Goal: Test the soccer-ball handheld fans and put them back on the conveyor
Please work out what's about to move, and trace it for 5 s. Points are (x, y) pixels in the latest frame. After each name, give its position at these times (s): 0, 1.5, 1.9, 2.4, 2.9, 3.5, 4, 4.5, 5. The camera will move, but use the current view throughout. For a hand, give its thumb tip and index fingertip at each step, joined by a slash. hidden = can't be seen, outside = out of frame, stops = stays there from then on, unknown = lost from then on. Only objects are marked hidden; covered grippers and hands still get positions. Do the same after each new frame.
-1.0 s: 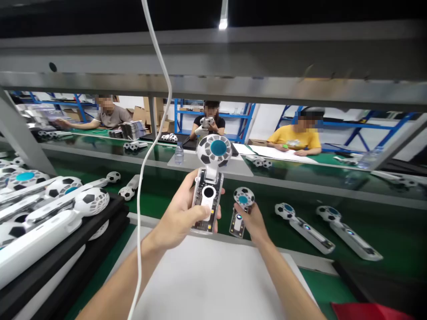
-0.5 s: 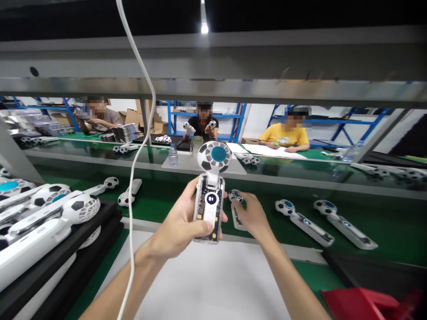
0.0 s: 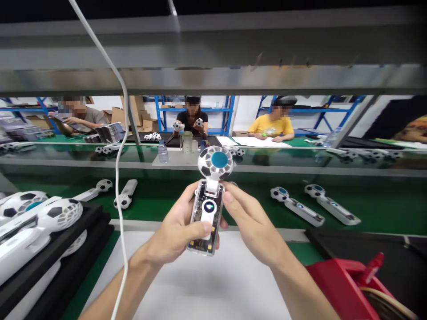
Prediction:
soccer-ball handheld fan: (209, 200) hidden (218, 195) (213, 199) (300, 214) stops
soccer-ball handheld fan: (125, 194) (142, 195) (150, 192) (168, 198) (170, 208) (181, 194) (189, 189) (197, 187) (218, 184)
soccer-ball handheld fan: (93, 191) (93, 191) (93, 191) (93, 191) (93, 191) (129, 197) (150, 201) (163, 199) (168, 179)
left hand: (216, 223)/(213, 186) (152, 201)/(146, 194) (157, 192)/(154, 188) (159, 179)/(165, 181) (161, 179)/(173, 185) (148, 189)/(142, 186) (149, 205)/(143, 202) (171, 203)/(166, 203) (176, 190)/(176, 177)

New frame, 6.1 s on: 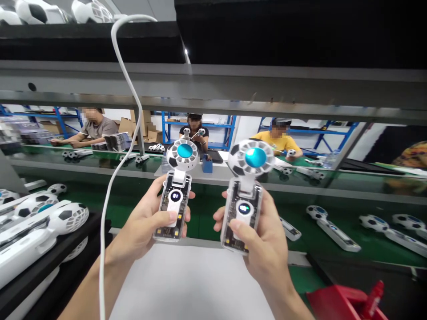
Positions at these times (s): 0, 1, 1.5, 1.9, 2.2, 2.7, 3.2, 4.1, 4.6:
soccer-ball handheld fan: (245, 196) (255, 204) (219, 210) (225, 209) (227, 225) stops
soccer-ball handheld fan: (176, 189) (180, 194) (173, 197) (158, 194) (110, 196) (55, 198) (146, 221) (179, 251) (173, 248)
left hand: (183, 210)/(181, 181) (190, 210)/(187, 182) (191, 207)/(185, 184) (181, 199)/(174, 190) unknown
right hand: (231, 212)/(244, 184) (230, 201)/(233, 196) (220, 218)/(223, 212) (219, 216)/(222, 206) (168, 268)/(161, 259) outside/(94, 316) (189, 216)/(185, 213) (203, 216)/(204, 211) (214, 221)/(206, 220)

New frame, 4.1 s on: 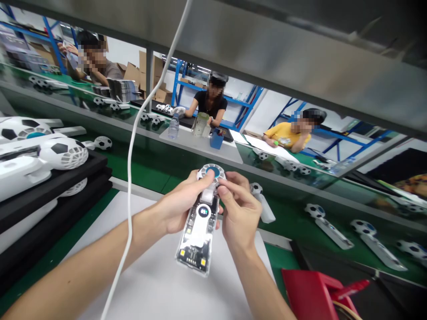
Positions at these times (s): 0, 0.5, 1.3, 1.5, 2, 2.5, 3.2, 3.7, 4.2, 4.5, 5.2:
soccer-ball handheld fan: (202, 219) (199, 215) (199, 217) (199, 217) (202, 224) (200, 223) (198, 223) (197, 224) (197, 229) (199, 226) (204, 225)
left hand: (215, 170)/(215, 177) (215, 165)/(212, 175) (218, 167)/(215, 175) (220, 166)/(216, 175) (223, 174)/(220, 179) (243, 201)/(219, 172) (241, 203)/(219, 176) (244, 205)/(220, 175) (243, 205)/(220, 179) (244, 204)/(223, 175) (252, 214)/(232, 168)
right hand: (220, 186)/(222, 182) (233, 194)/(231, 191) (235, 197)/(227, 197) (235, 198)/(226, 200) (225, 190)/(229, 193) (225, 197)/(223, 167) (226, 198)/(221, 168) (229, 200)/(221, 170) (230, 204)/(220, 173) (230, 201)/(222, 170) (223, 201)/(234, 164)

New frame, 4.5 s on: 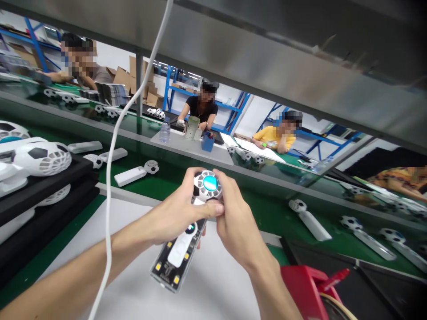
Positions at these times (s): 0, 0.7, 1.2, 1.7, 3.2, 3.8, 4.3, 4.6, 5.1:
soccer-ball handheld fan: (188, 229) (192, 227) (187, 231) (190, 197) (272, 206) stops
soccer-ball handheld fan: (137, 172) (137, 172) (137, 172) (137, 172) (213, 187) (228, 181) (267, 175) (284, 178) hidden
soccer-ball handheld fan: (105, 157) (105, 157) (105, 157) (105, 157) (153, 167) (169, 192) (193, 160) (204, 154) (208, 154)
left hand: (230, 204)/(211, 177) (237, 213)/(219, 170) (229, 193)/(216, 173) (189, 167)/(183, 161) (158, 172)/(154, 161) (171, 194)/(167, 193) (186, 168)/(192, 163) (198, 169)/(198, 158) (199, 167)/(201, 163)
right hand: (219, 202)/(210, 172) (212, 202)/(221, 165) (221, 192)/(221, 165) (182, 203)/(186, 191) (212, 190)/(209, 192) (223, 190)/(217, 181) (240, 193)/(230, 173) (238, 201)/(232, 174) (242, 203)/(236, 171)

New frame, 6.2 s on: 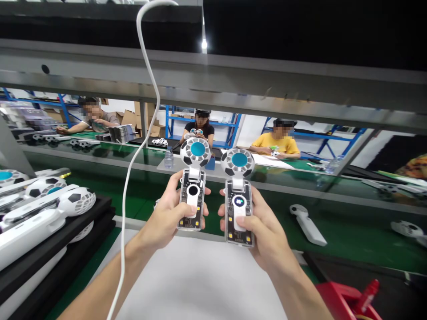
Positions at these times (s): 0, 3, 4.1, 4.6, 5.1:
soccer-ball handheld fan: (238, 196) (232, 214) hidden (247, 214) (247, 214)
soccer-ball handheld fan: (193, 184) hidden (180, 200) (182, 202) (180, 214)
soccer-ball handheld fan: (134, 196) (134, 196) (221, 214) (210, 207) (184, 207)
right hand: (234, 215)/(230, 188) (225, 216)/(228, 203) (225, 205)/(231, 196) (218, 208)/(216, 206) (196, 230)/(193, 197)

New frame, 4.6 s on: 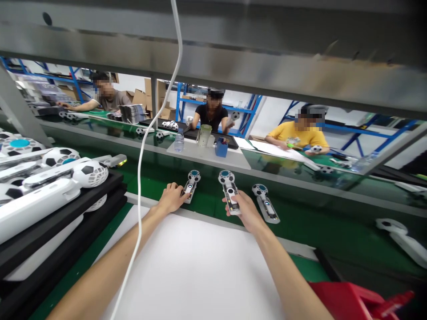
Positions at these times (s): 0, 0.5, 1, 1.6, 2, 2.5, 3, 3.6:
soccer-ball handheld fan: (191, 186) (192, 197) hidden hidden hidden hidden hidden hidden
soccer-ball handheld fan: (230, 192) (200, 190) (212, 193) (217, 192) (221, 191) (219, 194) (225, 192) (241, 189)
left hand: (189, 193)/(185, 190) (200, 171)/(200, 156) (224, 197)/(201, 142) (229, 194)/(206, 143) (231, 187)/(228, 188) (230, 185)/(225, 188) (230, 195)/(230, 183) (240, 197)/(240, 183)
right hand: (230, 195)/(227, 192) (209, 214)/(207, 181) (216, 211)/(217, 179) (217, 222)/(222, 176) (221, 214)/(223, 177) (219, 218)/(221, 177) (228, 211)/(226, 176) (245, 197)/(244, 177)

